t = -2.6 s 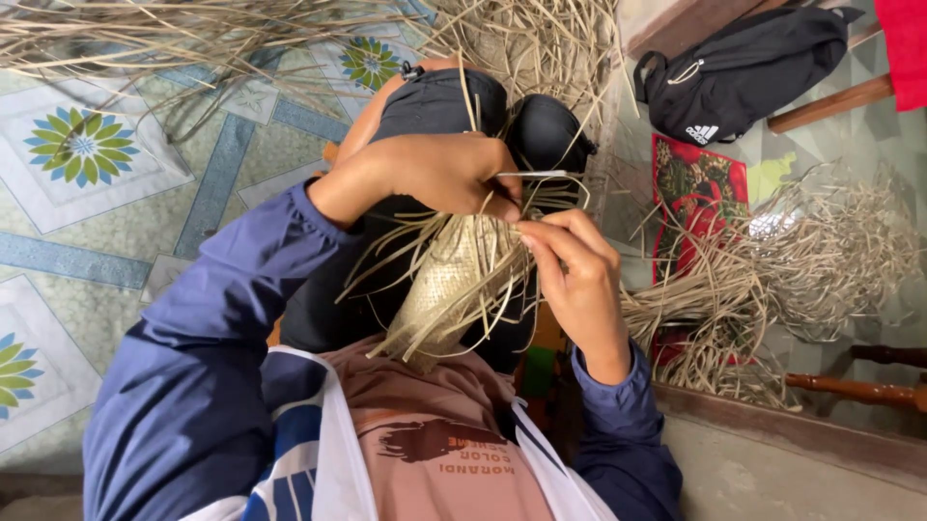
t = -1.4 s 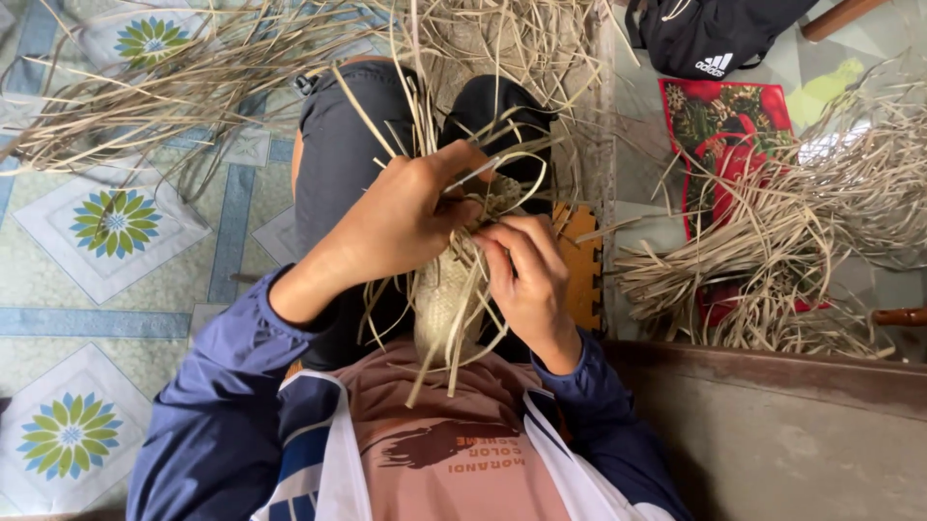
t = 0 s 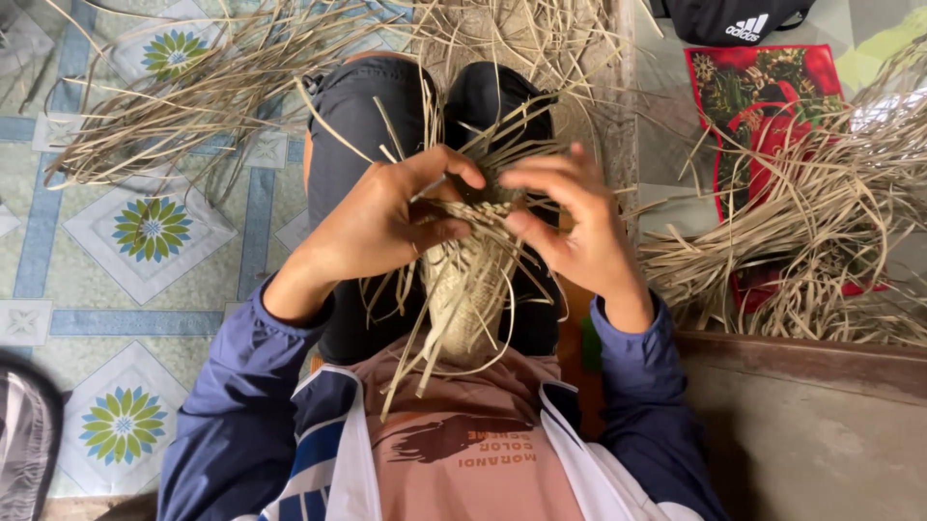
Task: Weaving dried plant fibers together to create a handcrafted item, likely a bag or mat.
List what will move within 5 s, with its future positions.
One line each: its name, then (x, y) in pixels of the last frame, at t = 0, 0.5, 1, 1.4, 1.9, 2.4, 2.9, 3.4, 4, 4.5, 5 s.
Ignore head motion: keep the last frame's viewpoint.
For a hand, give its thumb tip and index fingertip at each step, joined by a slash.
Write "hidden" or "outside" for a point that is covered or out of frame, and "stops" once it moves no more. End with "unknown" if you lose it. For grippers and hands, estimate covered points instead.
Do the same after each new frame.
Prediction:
partly woven straw basket: (471, 275) (459, 268) (454, 280) (455, 271) (460, 255) (463, 254) (460, 259) (461, 257) stops
pink-handled weaving needle: hidden hidden (356, 194) (354, 203) (439, 251) (391, 275) (340, 302) (344, 317) (348, 316) (347, 312) (350, 298)
left hand: (468, 232)/(479, 188) (444, 207)/(450, 172) (465, 200)/(457, 206) (459, 210)/(464, 224) (420, 259)/(427, 256) (434, 249)/(461, 242) (446, 250)/(470, 238) (443, 256)/(470, 241) (451, 250)/(473, 231) (442, 244)/(467, 226) (450, 246)/(479, 226)
right hand: (505, 217)/(502, 186) (497, 239)/(498, 210) (507, 226)/(498, 204) (500, 199)/(498, 202) (498, 211)/(504, 188) (490, 243)/(489, 219) (500, 224)/(500, 196) (504, 224)/(492, 195) (508, 221)/(493, 194) (503, 215)/(489, 183) (502, 217)/(485, 197)

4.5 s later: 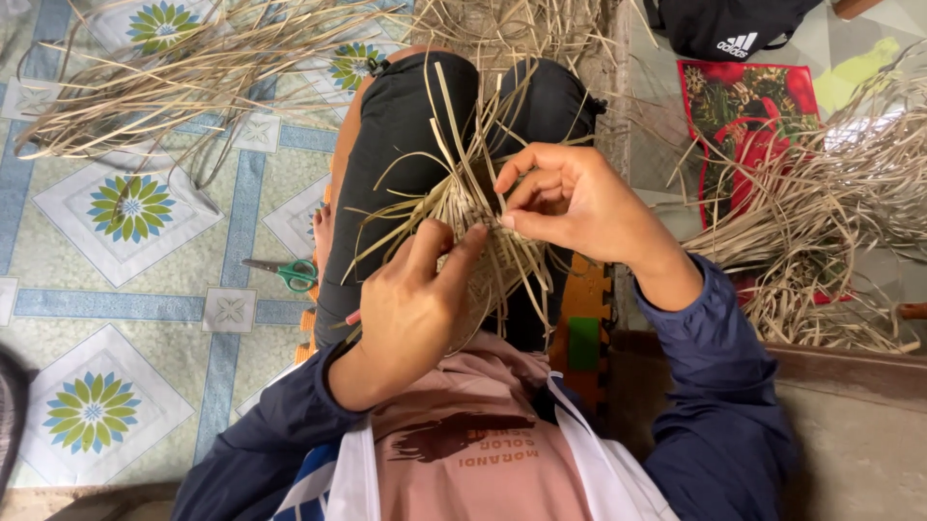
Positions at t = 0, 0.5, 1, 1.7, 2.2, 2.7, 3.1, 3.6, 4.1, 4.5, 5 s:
pink-handled weaving needle: (355, 317) (358, 302) (348, 311) (347, 314) (355, 315) (444, 194) (489, 229) hidden hidden hidden hidden
left hand: (456, 251)/(483, 233) (463, 253)/(493, 234) (459, 253)/(484, 236) (457, 259)/(484, 247) (458, 254)/(484, 245) (476, 231)/(488, 229) (482, 224)/(489, 227) (491, 227)/(502, 224) (511, 226)/(503, 215) (500, 249)/(502, 255) (492, 235)/(490, 229)
right hand: (514, 223)/(501, 189) (513, 224)/(496, 203) (516, 222)/(496, 196) (518, 235)/(496, 201) (516, 231)/(496, 199) (517, 225)/(507, 193) (522, 223)/(514, 194) (511, 165)/(521, 108) (547, 194)/(528, 186) (499, 244)/(496, 257) (532, 221)/(532, 223)

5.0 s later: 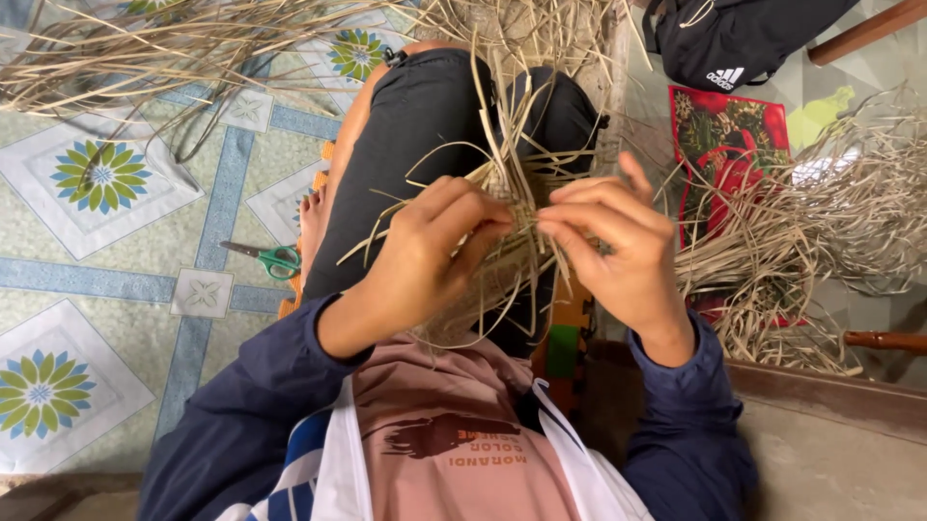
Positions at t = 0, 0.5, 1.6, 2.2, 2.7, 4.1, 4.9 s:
pink-handled weaving needle: hidden hidden (515, 206) (510, 203) (436, 215) hidden hidden
left hand: (510, 225)/(509, 220) (496, 244)/(498, 239) (467, 212)/(504, 208) (455, 208)/(497, 208) (445, 205)/(463, 198) (490, 218)/(497, 221) (489, 217)/(488, 224)
right hand: (543, 217)/(544, 219) (571, 231)/(573, 224) (569, 210)/(564, 206) (562, 209)/(557, 205) (551, 194)/(544, 191) (520, 234)/(543, 139) (518, 221)/(524, 202)

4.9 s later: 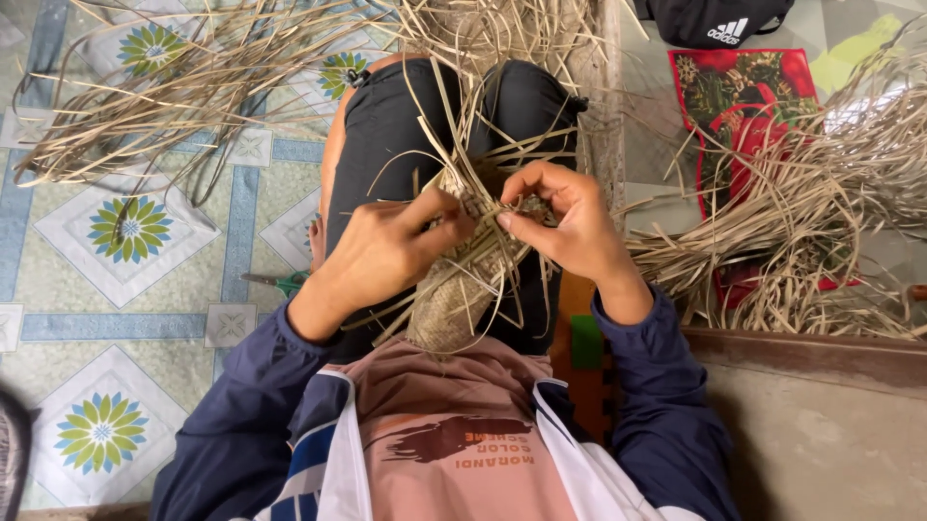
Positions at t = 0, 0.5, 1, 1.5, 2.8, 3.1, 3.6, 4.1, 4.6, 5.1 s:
left hand: (455, 222)/(458, 228) (411, 222)/(429, 227) (401, 232)/(424, 235) (418, 213)/(424, 216) (415, 215)/(441, 193) (420, 214)/(450, 188) (422, 241)/(451, 222) (426, 248)/(454, 225) (423, 231)/(446, 237) (427, 227)/(450, 225)
right hand: (500, 219)/(503, 199) (504, 216)/(509, 204) (501, 205)/(501, 204) (490, 202)/(484, 198) (496, 211)/(493, 210) (478, 217)/(489, 208) (490, 187)/(486, 188) (485, 202)/(488, 191) (486, 202)/(488, 196) (483, 197)/(483, 188)

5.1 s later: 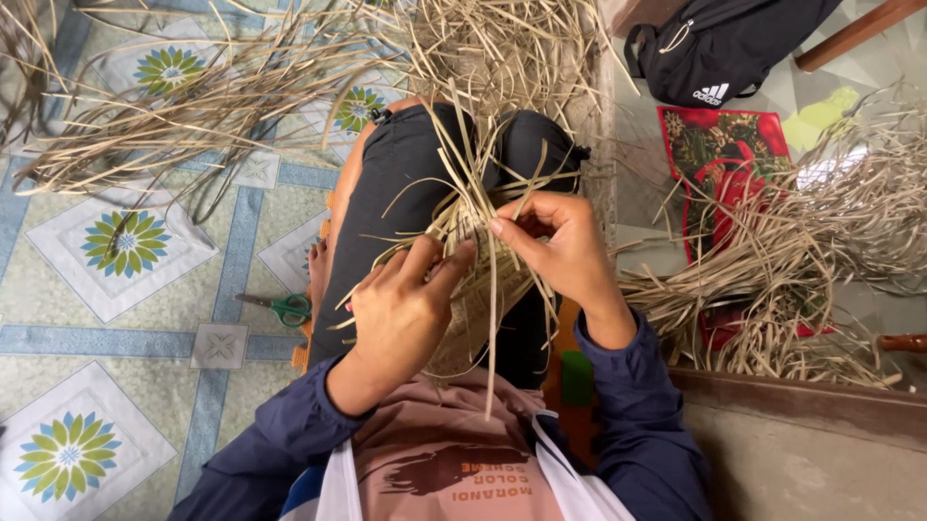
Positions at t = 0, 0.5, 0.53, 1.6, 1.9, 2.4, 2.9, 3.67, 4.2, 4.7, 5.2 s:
pink-handled weaving needle: (349, 305) hidden hidden hidden hidden hidden hidden hidden (464, 270) (482, 256) (484, 252)
left hand: (448, 252)/(468, 251) (451, 254)/(478, 251) (450, 256)/(478, 250) (474, 257)/(490, 250) (505, 283)/(496, 256) (481, 258)/(479, 251) (483, 259)/(484, 253) (490, 273)/(499, 256) (476, 274)/(469, 262) (467, 258)/(484, 254) (456, 258)/(477, 256)
right hand: (496, 226)/(495, 218) (497, 231)/(499, 223) (496, 230)/(498, 223) (524, 226)/(507, 207) (481, 284)/(482, 210) (505, 247)/(496, 218) (521, 242)/(521, 250) (510, 263)/(509, 265) (563, 249)/(566, 254) (537, 256)/(541, 253) (535, 257)/(538, 257)

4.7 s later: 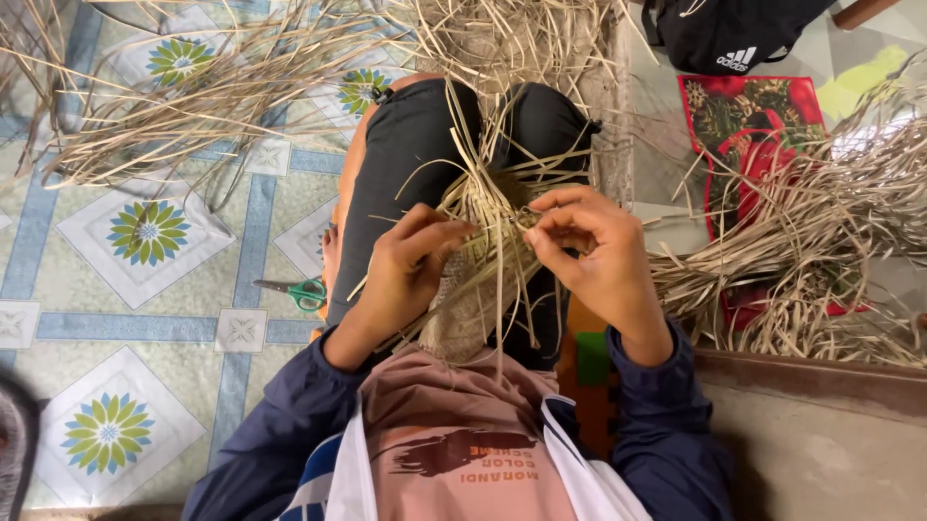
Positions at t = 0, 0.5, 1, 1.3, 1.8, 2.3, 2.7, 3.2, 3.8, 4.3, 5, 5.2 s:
partly woven straw basket: (478, 272) (475, 275) (471, 275) (470, 272) (470, 279) (485, 284) (478, 285) (474, 281) (472, 283) (471, 284) (463, 304) (472, 300)
pink-handled weaving needle: (475, 232) (477, 227) (474, 230) (435, 256) (454, 250) (457, 263) (440, 249) (421, 233) (411, 231) hidden hidden hidden
left hand: (460, 234)/(477, 229) (450, 235)/(470, 232) (439, 231)/(465, 232) (454, 245)/(461, 240) (480, 240)/(472, 234) (482, 240)/(486, 226) (482, 240)/(480, 234) (443, 269)/(446, 270) (426, 259)/(431, 262) (426, 295)/(430, 303) (485, 263)/(485, 250) (481, 256)/(477, 248)
right hand: (532, 230)/(536, 227) (530, 231)/(533, 231) (526, 224)/(530, 231) (522, 221)/(517, 220) (520, 221)/(514, 211) (503, 221)/(502, 176) (499, 240)/(500, 176) (508, 243)/(503, 223) (507, 244)/(499, 224) (497, 249)/(492, 213) (502, 230)/(497, 221) (503, 231)/(509, 224)

